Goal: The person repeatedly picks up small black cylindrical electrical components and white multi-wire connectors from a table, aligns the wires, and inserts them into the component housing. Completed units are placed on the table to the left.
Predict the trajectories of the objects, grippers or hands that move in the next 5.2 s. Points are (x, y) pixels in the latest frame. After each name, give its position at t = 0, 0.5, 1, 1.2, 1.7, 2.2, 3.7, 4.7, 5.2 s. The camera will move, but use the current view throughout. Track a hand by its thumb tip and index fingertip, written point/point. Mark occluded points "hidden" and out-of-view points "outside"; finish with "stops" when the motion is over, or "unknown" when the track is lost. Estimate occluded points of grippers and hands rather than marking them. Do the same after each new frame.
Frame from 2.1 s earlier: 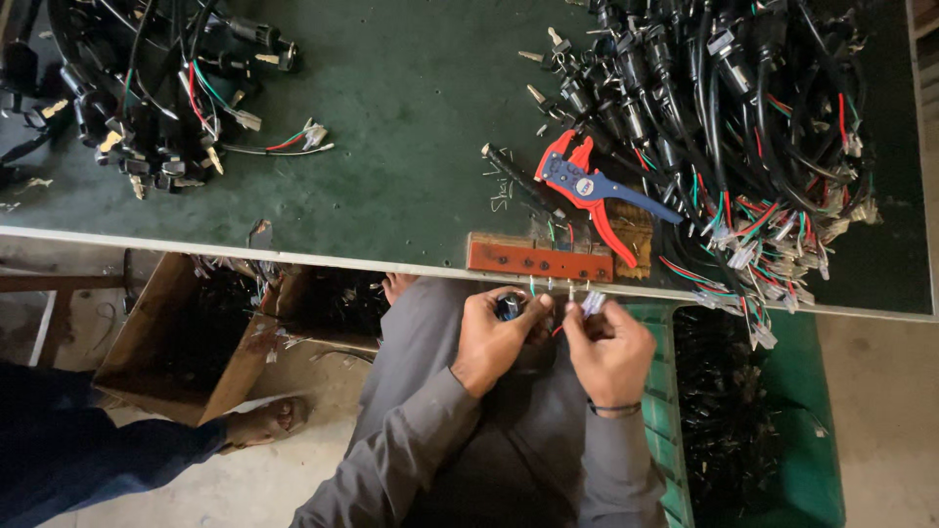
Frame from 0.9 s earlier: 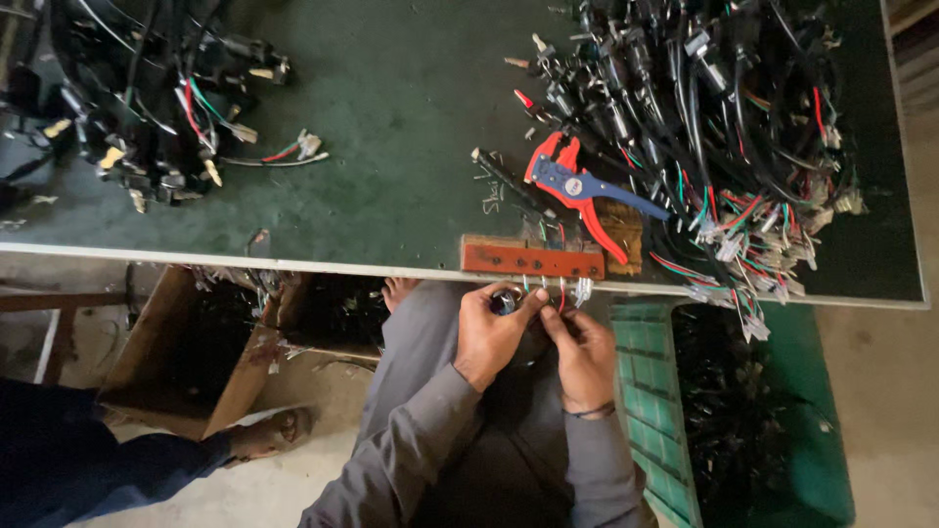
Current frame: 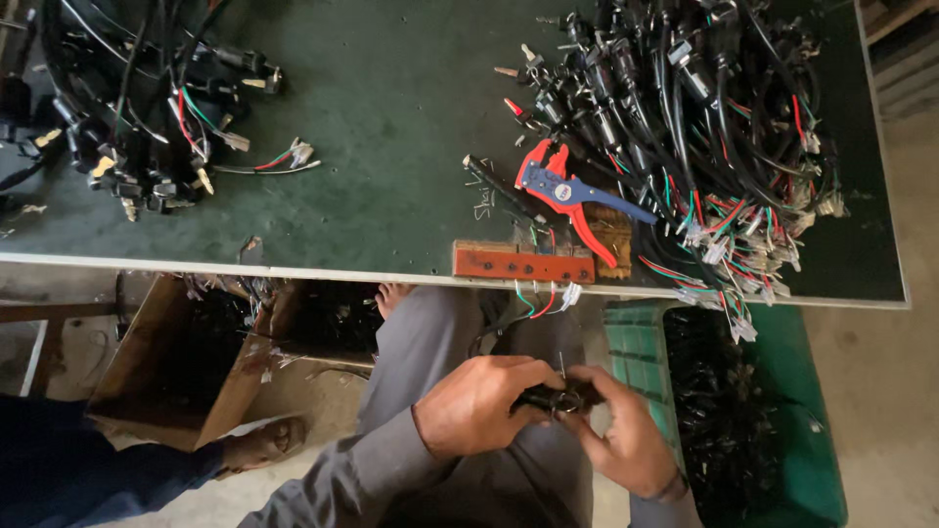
black ignition switch with cable: (540, 397) (537, 386) (529, 387) (520, 389) (519, 373) (517, 383) (826, 39) stops
black ignition switch with cable: (189, 47) (189, 47) (189, 47) (189, 47) (189, 47) (189, 47) (189, 47) (416, 137) (531, 435)
pair of keys on a ring: (569, 399) (571, 373) (571, 396) (564, 401) (742, 391) (591, 403) (814, 15) hidden hidden
left hand: (540, 421)/(554, 386) (543, 412)/(550, 374) (547, 420)/(548, 388) (545, 426)/(548, 385) (543, 402)/(552, 366) (538, 410)/(553, 373) (421, 377)/(442, 362) (435, 204)/(453, 186) (526, 468)/(531, 410)
right hand: (568, 419)/(565, 389) (568, 395)/(570, 364) (572, 408)/(581, 382) (569, 409)/(567, 391) (739, 386)/(726, 391) (591, 410)/(598, 394) (759, 206)/(790, 171) (670, 315)/(722, 254) (692, 403)/(651, 392)

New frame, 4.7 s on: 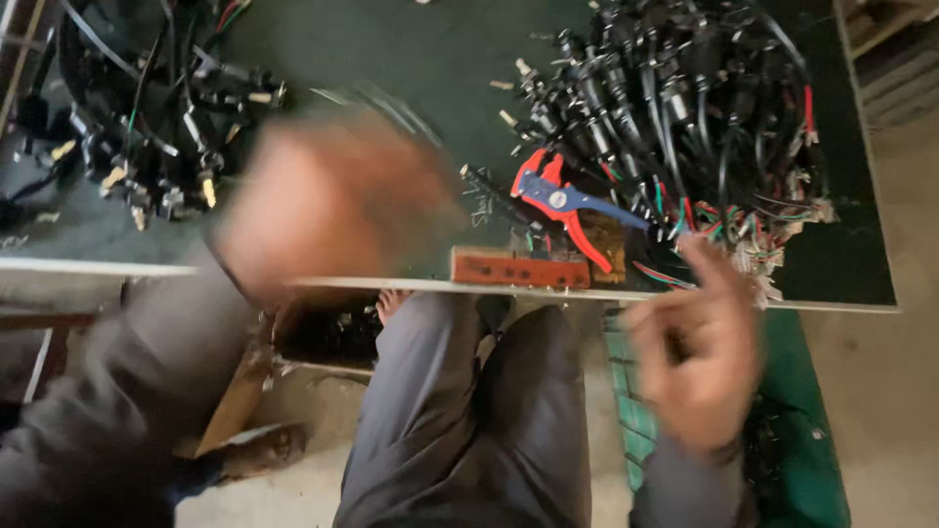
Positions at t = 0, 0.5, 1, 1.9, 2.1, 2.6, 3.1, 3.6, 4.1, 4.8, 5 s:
black ignition switch with cable: (374, 161) (504, 443) (498, 405) (487, 395) (481, 392) (481, 386) (468, 335) (469, 321) (468, 327) (478, 328) (479, 327)
left hand: (402, 221)/(418, 204) (508, 472)/(512, 416) (526, 397)/(525, 370) (525, 385)/(530, 373) (524, 386)/(529, 373) (522, 387)/(521, 375) (498, 317)/(500, 320) (499, 304)/(499, 308) (501, 303)/(503, 309) (514, 305)/(516, 323) (515, 306)/(516, 323)
right hand: (634, 316)/(676, 256) (664, 401)/(626, 392) (549, 405)/(525, 397) (549, 391)/(546, 382) (546, 398)/(541, 386) (543, 409)/(540, 389) (527, 311)/(539, 319) (521, 304)/(529, 306) (544, 305)/(549, 296) (544, 316)/(551, 319) (538, 312)/(547, 315)

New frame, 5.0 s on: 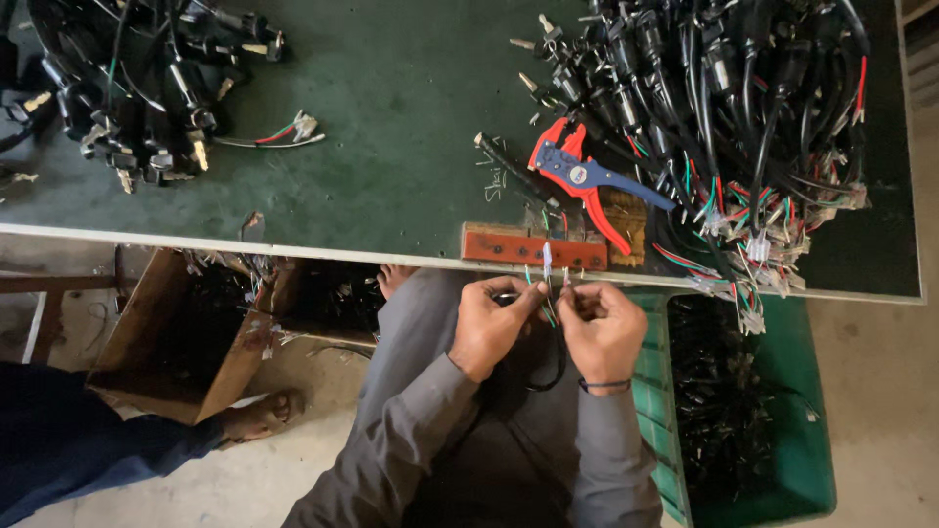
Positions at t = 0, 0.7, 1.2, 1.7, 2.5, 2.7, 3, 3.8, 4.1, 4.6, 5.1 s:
black ignition switch with cable: (514, 311) (513, 313) (513, 307) (514, 306) (539, 391) (546, 390) (544, 391) (538, 378) (551, 374) (583, 398) (659, 301)
pair of keys on a ring: hidden hidden hidden hidden (580, 385) (584, 377) (582, 379) (604, 394) (620, 398) hidden hidden
left hand: (543, 287)/(542, 305) (541, 285)/(539, 305) (540, 283)/(536, 303) (540, 283)/(536, 296) (556, 423)/(556, 362) (555, 411)/(540, 346) (566, 418)/(556, 385) (548, 394)/(558, 355) (551, 397)/(566, 357) (584, 425)/(590, 380) (452, 303)/(490, 280)
right hand: (565, 295)/(574, 299) (581, 267)/(583, 263) (587, 294)/(585, 294) (549, 306)/(540, 302) (570, 385)/(569, 369) (574, 382)/(580, 358) (577, 385)/(585, 367) (600, 382)/(602, 371) (605, 380)/(611, 372) (606, 370)/(588, 381) (794, 189)/(793, 180)

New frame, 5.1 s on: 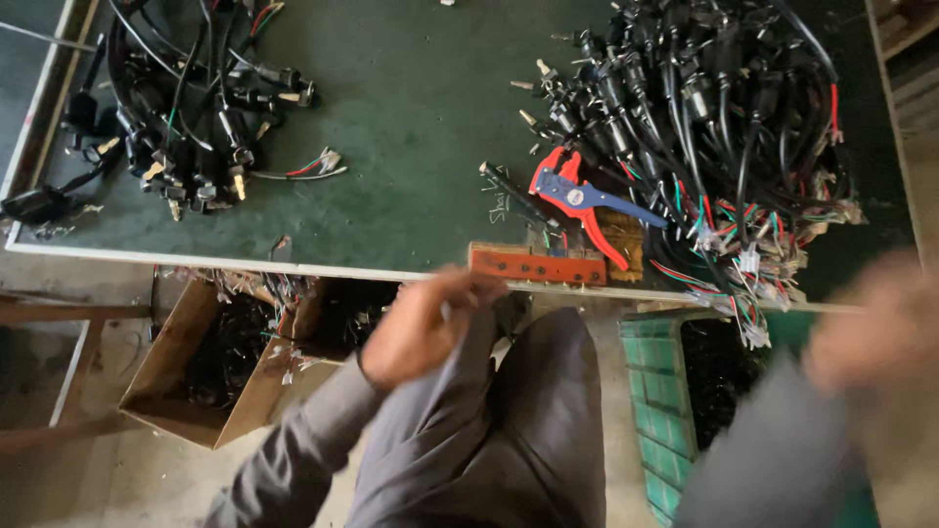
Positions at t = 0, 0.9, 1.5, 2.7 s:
black ignition switch with cable: (645, 307) (785, 101) stops
black ignition switch with cable: (233, 129) (239, 95) (527, 371) (515, 365)
left hand: (458, 314)/(492, 293) (250, 99)/(208, 86) (517, 383)/(515, 345) (548, 370)/(544, 361)
right hand: (770, 205)/(770, 198) (547, 400)/(540, 396) (668, 369)/(625, 367) (573, 384)/(567, 367)

